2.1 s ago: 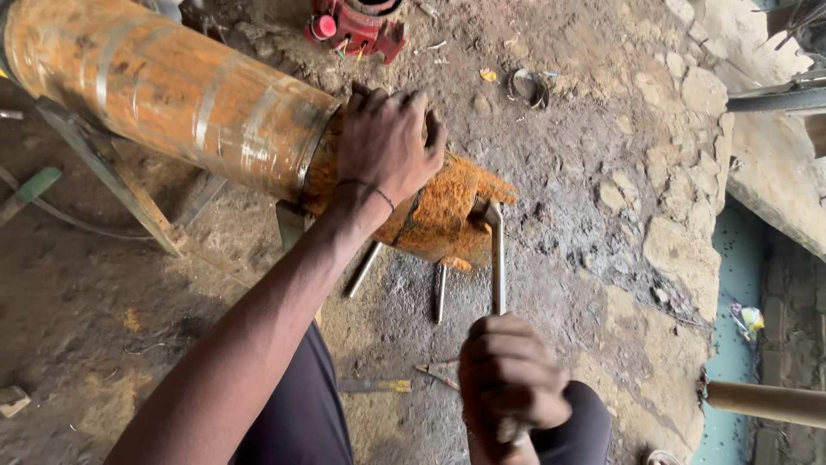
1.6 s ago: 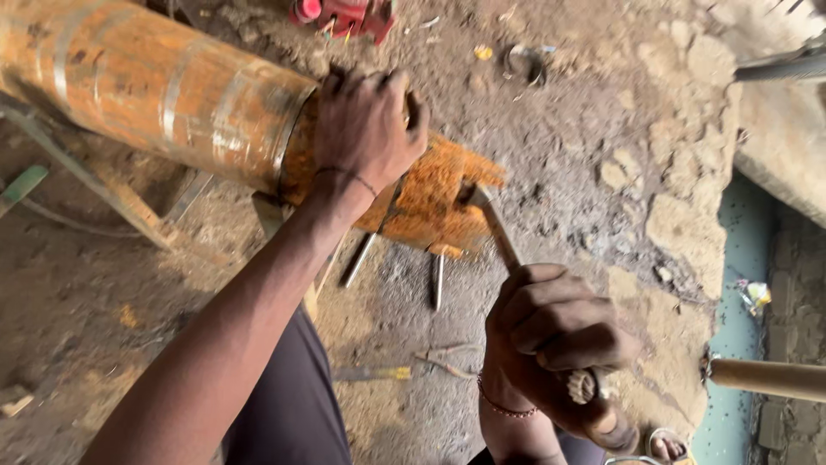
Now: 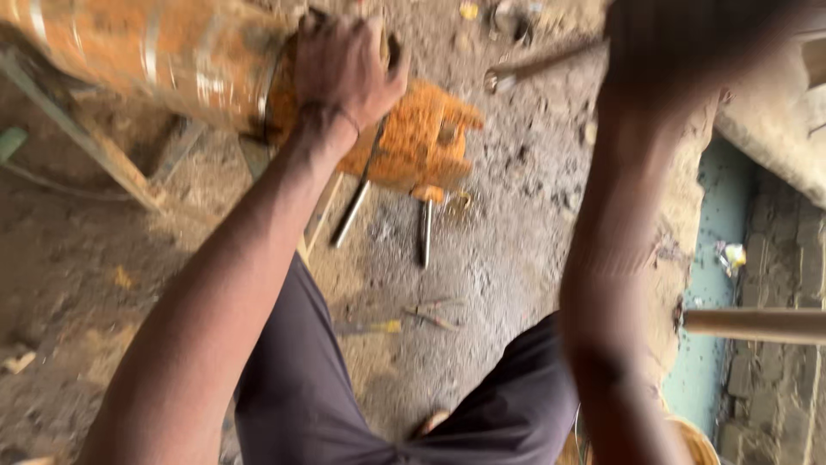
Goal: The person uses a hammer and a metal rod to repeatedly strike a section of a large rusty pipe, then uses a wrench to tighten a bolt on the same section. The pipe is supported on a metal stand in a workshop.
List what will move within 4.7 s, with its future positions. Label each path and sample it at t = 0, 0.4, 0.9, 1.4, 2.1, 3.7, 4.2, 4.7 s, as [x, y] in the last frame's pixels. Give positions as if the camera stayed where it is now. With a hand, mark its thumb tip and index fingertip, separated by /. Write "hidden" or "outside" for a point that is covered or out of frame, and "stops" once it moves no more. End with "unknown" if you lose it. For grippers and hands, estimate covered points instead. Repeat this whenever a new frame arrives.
large steel ring wrench: [600, 46] [510, 215] [471, 218] [482, 268] [483, 281] hidden hidden hidden
large rusty pipe: [194, 67] [207, 70] [218, 88] [209, 64] [212, 56] [347, 109] [225, 71] [221, 67]
left hand: [403, 40]/[375, 54] [406, 44]/[379, 55] [419, 54]/[390, 49] [431, 76]/[411, 59] [445, 198]/[458, 87] [436, 154]/[420, 98] [472, 146]/[448, 78] [477, 164]/[453, 87]
right hand: outside/[732, 82] [559, 273]/[537, 276] [465, 295]/[476, 295] [550, 320]/[528, 333] [585, 260]/[543, 255] unknown

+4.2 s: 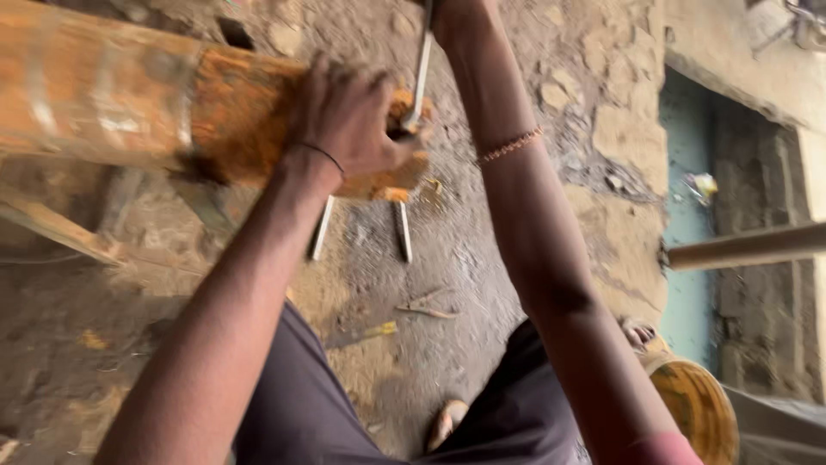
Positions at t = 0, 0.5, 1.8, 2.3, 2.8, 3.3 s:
large steel ring wrench: hidden hidden [462, 186] [450, 177] [462, 180] [442, 208]
large rusty pipe: [142, 101] [136, 97] [109, 94] [106, 91] [133, 76] [105, 75]
left hand: [427, 133]/[389, 65] [436, 150]/[396, 74] [431, 161]/[410, 92] [424, 149]/[397, 107] [424, 167]/[418, 67] [441, 162]/[416, 63]

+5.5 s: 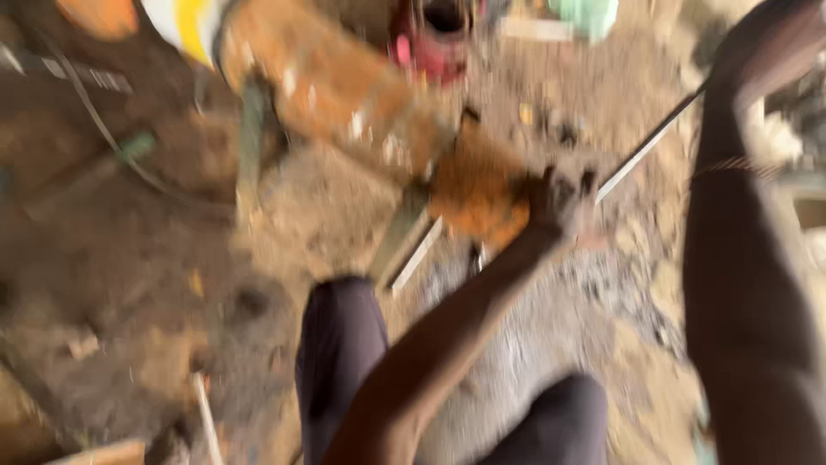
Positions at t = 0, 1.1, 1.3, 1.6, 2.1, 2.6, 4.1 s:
large steel ring wrench: [678, 114] [598, 172] [597, 165] [594, 165] [586, 185] [667, 243] [699, 297]
large rusty pipe: [361, 114] [409, 129] [414, 134] [407, 135] [405, 134] [424, 137] [369, 116]
left hand: [623, 222]/[605, 147] [583, 157]/[580, 139] [581, 160]/[585, 133] [582, 157]/[580, 134] [585, 156]/[583, 138] [583, 159]/[577, 133] [573, 186]/[554, 185]
right hand: outside [674, 103]/[645, 115] [646, 94]/[640, 126] [638, 95]/[637, 123] [591, 145]/[577, 142] [698, 248]/[641, 251] [787, 228]/[752, 227]

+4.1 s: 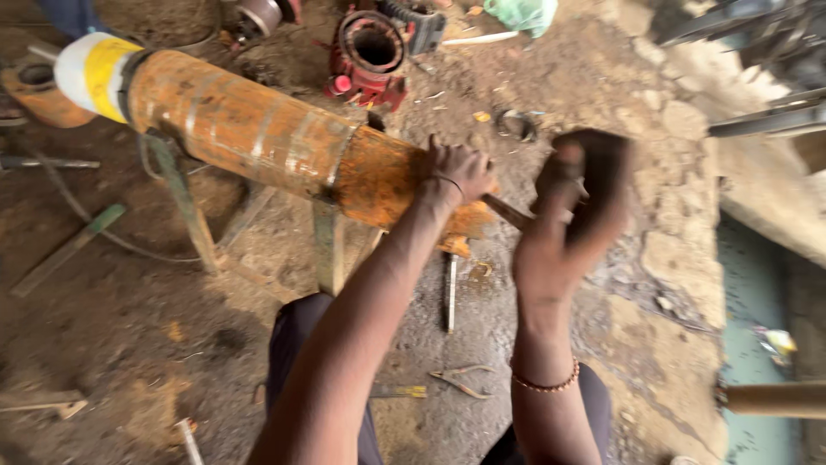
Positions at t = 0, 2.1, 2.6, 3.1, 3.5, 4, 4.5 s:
large steel ring wrench: [529, 225] hidden hidden [530, 108] [522, 116] [529, 79] [452, 306]
large rusty pipe: [284, 142] [288, 151] [313, 170] [271, 136] [278, 138] [288, 147] [281, 139]
left hand: [490, 165]/[478, 169] [480, 169]/[454, 167] [476, 181]/[454, 178] [480, 163]/[451, 154] [474, 156]/[442, 169] [467, 158]/[441, 163] [491, 177]/[465, 160]

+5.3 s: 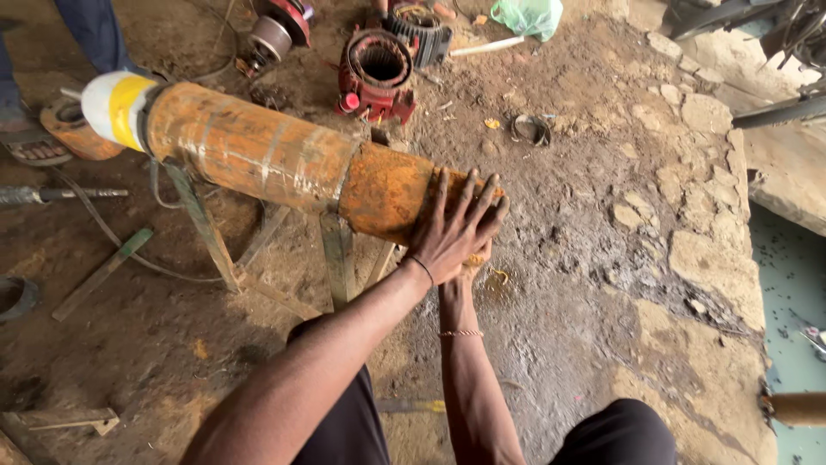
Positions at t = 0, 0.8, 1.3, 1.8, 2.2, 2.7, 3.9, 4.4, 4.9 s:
smaller shiny ring wrench: hidden hidden outside outside [385, 411] [439, 392] [458, 305] stops
large rusty pipe: [290, 160] hidden hidden [304, 173] [292, 165] [294, 163] [301, 170] [299, 173] [297, 176]
right hand: [485, 228]/[465, 210] [420, 392]/[415, 395] outside outside/[366, 439] [398, 394]/[384, 389] [436, 376]/[422, 376] [470, 302]/[451, 321] [466, 303]/[446, 324] [462, 319]/[449, 366]

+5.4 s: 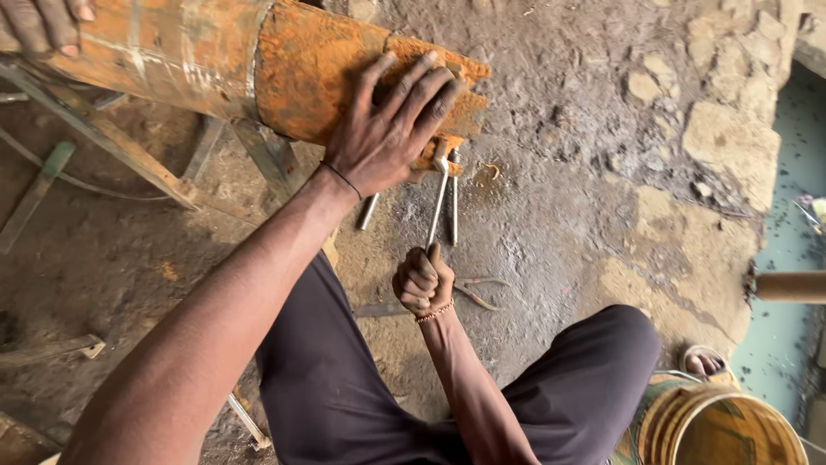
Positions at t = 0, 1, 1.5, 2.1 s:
smaller shiny ring wrench: [435, 222] [442, 251] [456, 233] [542, 265]
large rusty pipe: [194, 54] [197, 65] [201, 59] [205, 71]
left hand: [426, 144]/[453, 78] [421, 189]/[446, 84] [413, 180]/[440, 58] [420, 177]/[459, 60]
right hand: [440, 235]/[437, 276] [450, 275]/[453, 309] [462, 235]/[452, 253] [523, 276]/[505, 279]

